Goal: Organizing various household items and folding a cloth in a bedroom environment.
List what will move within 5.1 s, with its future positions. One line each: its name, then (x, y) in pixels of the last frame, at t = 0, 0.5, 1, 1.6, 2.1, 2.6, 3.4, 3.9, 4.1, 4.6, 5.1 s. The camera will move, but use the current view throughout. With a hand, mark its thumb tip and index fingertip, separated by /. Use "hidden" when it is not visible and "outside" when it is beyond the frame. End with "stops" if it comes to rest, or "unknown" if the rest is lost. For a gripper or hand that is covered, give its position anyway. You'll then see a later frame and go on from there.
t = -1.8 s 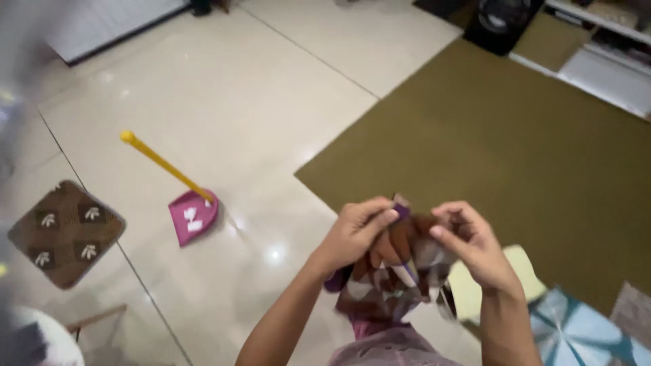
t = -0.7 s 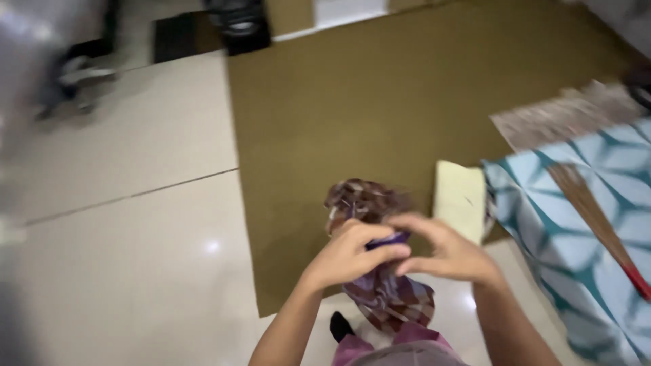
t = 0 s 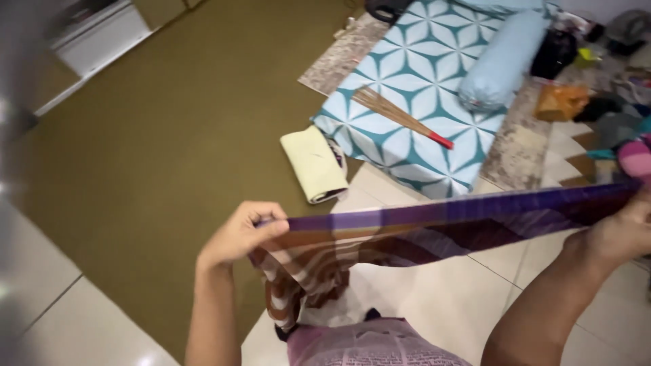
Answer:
brown plaid cloth with purple border: (397, 244) (486, 267) (516, 276) (453, 259) (500, 271) (456, 265) (463, 243) (472, 251) (465, 247) (459, 269) (465, 281)
left hand: (287, 225)/(283, 233) (536, 234)/(516, 239) (428, 187)/(416, 195) (528, 236)/(518, 241) (453, 199)/(441, 200) (537, 237)/(533, 239) (434, 224)/(444, 211) (448, 188)/(465, 182) (505, 214)/(518, 206) (384, 204)/(395, 188) (332, 180)/(335, 167)
right hand: outside/(642, 175) (521, 245)/(513, 250) outside (515, 255)/(508, 251) outside (495, 257)/(490, 259) (590, 232)/(556, 221) (589, 247)/(606, 247) (505, 232)/(520, 227) (597, 281)/(628, 282) outside

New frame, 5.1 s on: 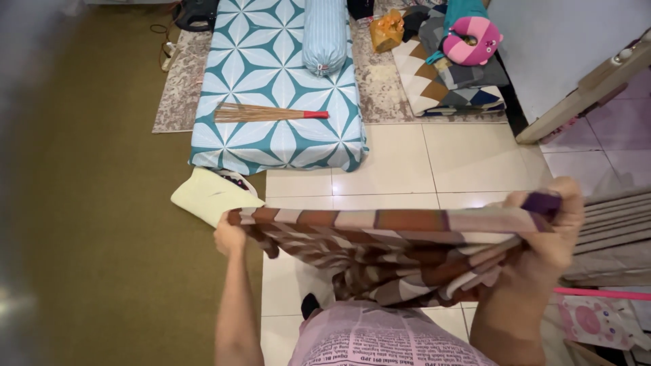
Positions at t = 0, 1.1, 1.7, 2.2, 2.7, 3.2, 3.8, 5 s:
brown plaid cloth with purple border: (392, 249) (356, 233) (364, 250) (345, 243) (357, 232) (384, 213) (338, 203) (281, 206)
left hand: (238, 223)/(233, 208) (344, 195)/(360, 209) (348, 188)/(349, 203) (319, 151)/(324, 150) (370, 189)/(374, 185) (273, 222)/(275, 207) (130, 168)/(129, 161) unknown
right hand: (518, 211)/(545, 201) (381, 190)/(375, 187) (360, 217)/(353, 214) (375, 234)/(371, 229) (390, 187)/(393, 180) (494, 148)/(510, 144) (543, 158)/(530, 152) (460, 167)/(467, 146)

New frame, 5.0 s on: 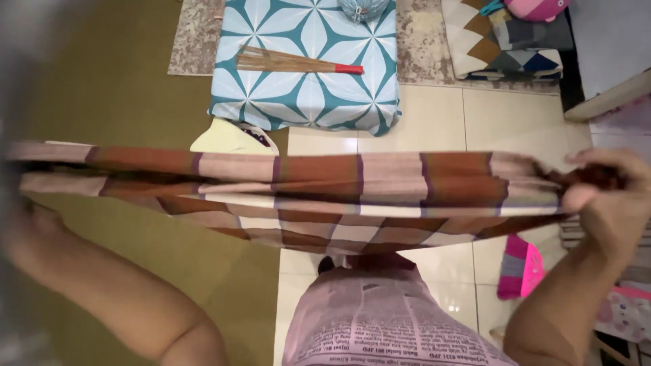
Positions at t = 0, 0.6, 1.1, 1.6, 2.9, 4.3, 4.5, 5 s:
brown plaid cloth with purple border: (325, 198) (340, 45) outside (301, 61) (319, 90) outside (305, 24) (309, 58)
right hand: (556, 184)/(572, 161) outside outside (424, 104)/(423, 89) (365, 92)/(389, 82) outside (377, 39)/(376, 30) (377, 50)/(375, 47)

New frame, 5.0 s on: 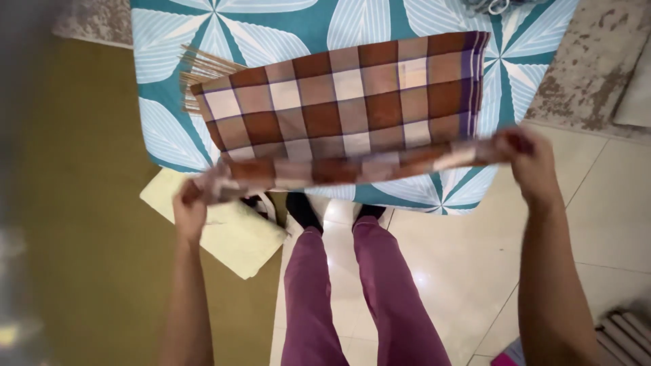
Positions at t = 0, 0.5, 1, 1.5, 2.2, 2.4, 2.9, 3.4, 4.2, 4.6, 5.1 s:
brown plaid cloth with purple border: (341, 117) (334, 111) (347, 109) (378, 99) (362, 100) (382, 101) (383, 103) (428, 164) outside outside outside
left hand: (206, 189)/(206, 191) (298, 161)/(271, 137) (265, 162)/(235, 148) (335, 149)/(311, 136) (350, 155)/(329, 124) (414, 153)/(402, 134) (368, 180)/(366, 168) (370, 180)/(387, 183) outside outside unknown
right hand: (499, 146)/(497, 136) (369, 129)/(365, 103) (418, 117)/(426, 89) (452, 133)/(480, 118) (352, 170)/(353, 154) (427, 152)/(409, 144) (408, 143)/(413, 147) (440, 200)/(436, 186) outside outside outside

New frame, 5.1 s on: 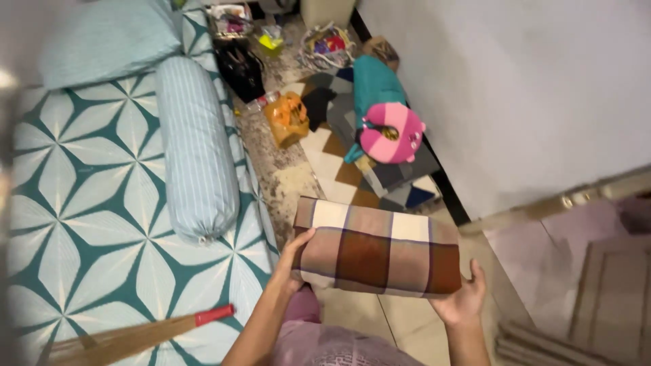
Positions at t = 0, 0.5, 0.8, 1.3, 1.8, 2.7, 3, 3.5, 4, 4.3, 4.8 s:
brown plaid cloth with purple border: (376, 249) (338, 121) (331, 31) outside outside outside outside outside outside outside outside
left hand: (311, 231)/(318, 228) (292, 131)/(288, 129) (271, 45)/(290, 62) outside outside outside outside outside outside outside outside
right hand: (478, 261)/(439, 251) (415, 122)/(390, 117) (402, 41)/(380, 35) outside/(305, 3) outside outside outside outside outside outside outside

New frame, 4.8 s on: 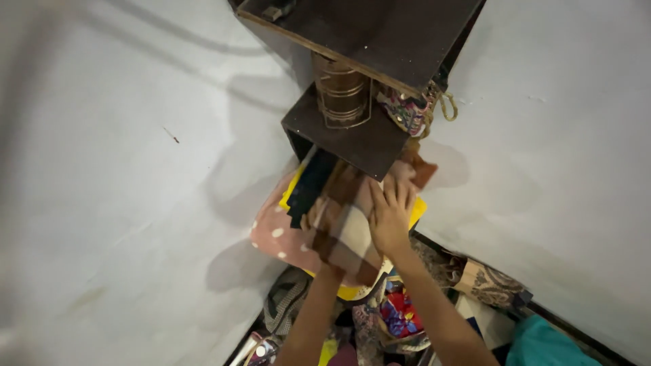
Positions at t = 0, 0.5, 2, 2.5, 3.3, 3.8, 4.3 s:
brown plaid cloth with purple border: (361, 213) (322, 188) (336, 175) (336, 175) hidden hidden hidden
left hand: (345, 233)/(336, 213) (302, 204)/(280, 185) (300, 196)/(280, 188) outside/(531, 361) outside outside unknown
right hand: (380, 209)/(377, 176) (341, 156)/(341, 137) (465, 228)/(458, 203) outside outside unknown

